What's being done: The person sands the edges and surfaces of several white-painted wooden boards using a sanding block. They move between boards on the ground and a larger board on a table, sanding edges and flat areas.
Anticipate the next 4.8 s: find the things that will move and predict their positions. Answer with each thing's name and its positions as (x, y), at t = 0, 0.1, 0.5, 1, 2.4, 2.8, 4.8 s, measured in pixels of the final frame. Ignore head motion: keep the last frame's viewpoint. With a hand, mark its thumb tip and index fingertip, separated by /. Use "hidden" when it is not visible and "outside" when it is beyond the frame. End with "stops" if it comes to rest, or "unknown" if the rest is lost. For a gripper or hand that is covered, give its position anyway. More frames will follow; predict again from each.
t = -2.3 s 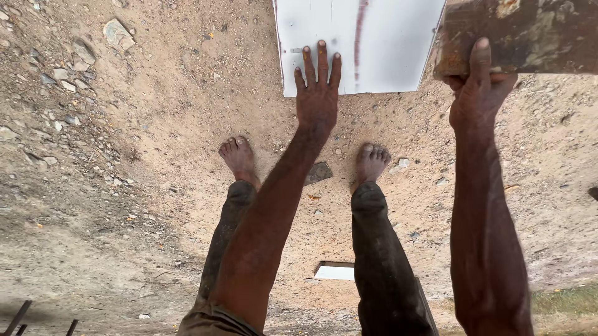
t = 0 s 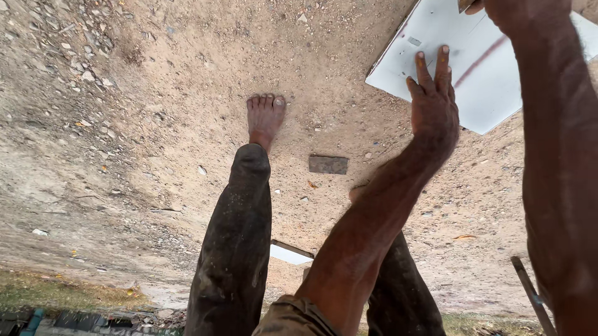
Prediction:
rusty brown flat sanding plate: hidden (441, 18) (427, 18) (402, 41) outside (565, 99) (524, 171)
left hand: (448, 110)/(444, 67) (449, 114)/(444, 70) (451, 112)/(442, 71) (350, 84)/(331, 70) (428, 91)/(434, 49) (415, 92)/(426, 52) (374, 39)/(413, 14)

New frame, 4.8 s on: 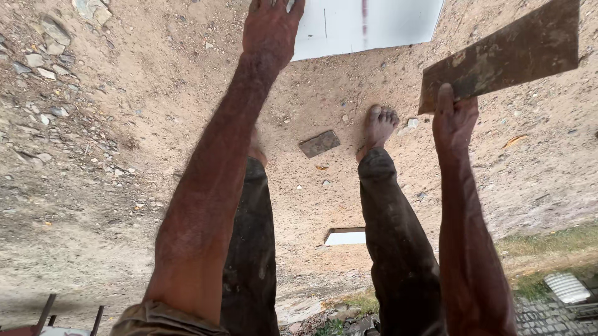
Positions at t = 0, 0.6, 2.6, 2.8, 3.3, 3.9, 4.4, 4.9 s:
rusty brown flat sanding plate: (505, 56) (284, 17) outside (365, 83) (352, 68) (357, 53) (446, 7) (444, 2)
left hand: (287, 22)/outside (291, 79)/(288, 52) (294, 68)/(291, 56) (281, 56)/(290, 52) (261, 54)/(294, 55) (267, 154)/(272, 141) (319, 201)/(315, 181) (316, 204)/(314, 184)
right hand: (448, 77)/(442, 81) (312, 58)/(308, 34) outside (391, 72)/(379, 59) (379, 62)/(368, 51) (381, 77)/(374, 75) (382, 43)/(383, 51) (385, 29)/(386, 40)

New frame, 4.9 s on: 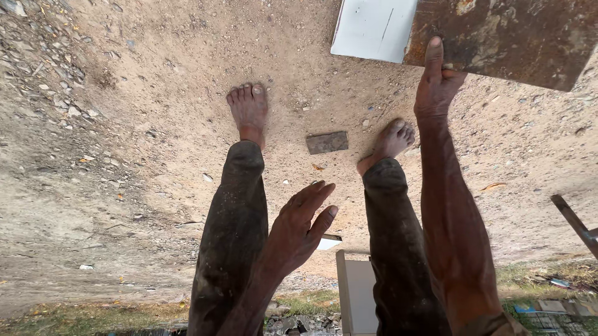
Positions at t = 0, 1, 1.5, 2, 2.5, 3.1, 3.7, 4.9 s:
rusty brown flat sanding plate: (505, 37) (468, 33) (400, 22) (461, 19) (465, 3) (366, 42) outside (341, 2)
left hand: (335, 210)/(331, 187) (336, 210)/(334, 186) (339, 204)/(335, 181) (341, 203)/(338, 179) (344, 203)/(339, 180) (346, 201)/(341, 175) (350, 197)/(344, 174) (335, 199)/(329, 173)
right hand: (436, 46)/(432, 57) (416, 37)/(411, 41) (420, 43)/(432, 22) (406, 42)/(412, 25) (417, 33)/(426, 11) (413, 19)/(412, 5) (439, 37)/(448, 27) (358, 48)/(363, 28)

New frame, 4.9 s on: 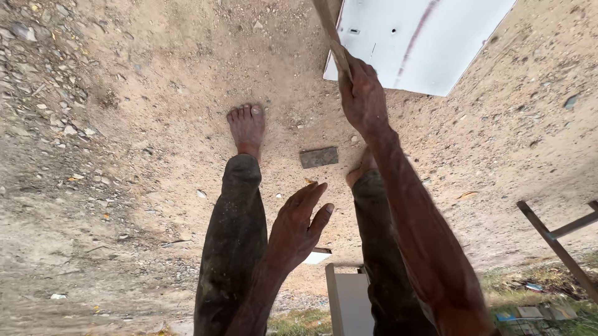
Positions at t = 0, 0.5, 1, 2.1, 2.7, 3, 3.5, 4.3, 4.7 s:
rusty brown flat sanding plate: (332, 35) (501, 22) (487, 45) (406, 99) outside outside hidden hidden hidden
left hand: (333, 206)/(326, 183) (325, 208)/(318, 187) (334, 210)/(326, 187) (300, 191)/(293, 176) (349, 301)/(329, 258) (453, 319)/(421, 271) outside unknown
right hand: (346, 74)/(350, 58) (481, 31)/(494, 4) (468, 54)/(479, 30) (403, 130)/(401, 113) (594, 290)/(579, 262) outside unknown

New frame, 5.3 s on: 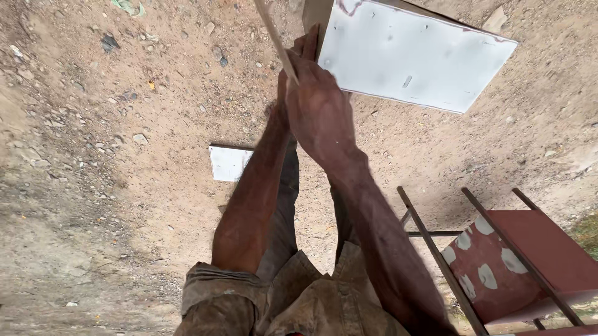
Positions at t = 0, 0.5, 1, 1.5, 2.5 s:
rusty brown flat sanding plate: (276, 39) (313, 42) (279, 45) (355, 58) (476, 68)
left hand: (340, 68)/(322, 31) (340, 63)/(320, 22) (334, 59)/(319, 26) (324, 60)/(311, 24) (327, 59)/(319, 23)
right hand: (322, 89)/(329, 69) (357, 92)/(362, 78) (313, 83)/(317, 71) (367, 78)/(375, 92) (451, 94)/(451, 88)

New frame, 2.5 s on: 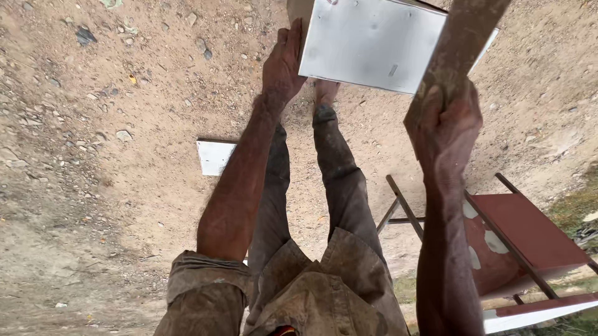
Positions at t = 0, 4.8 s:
rusty brown flat sanding plate: (456, 58) (509, 67)
left hand: (312, 50)/(302, 13) outside
right hand: (433, 83)/(433, 78) (441, 67)/(435, 67)

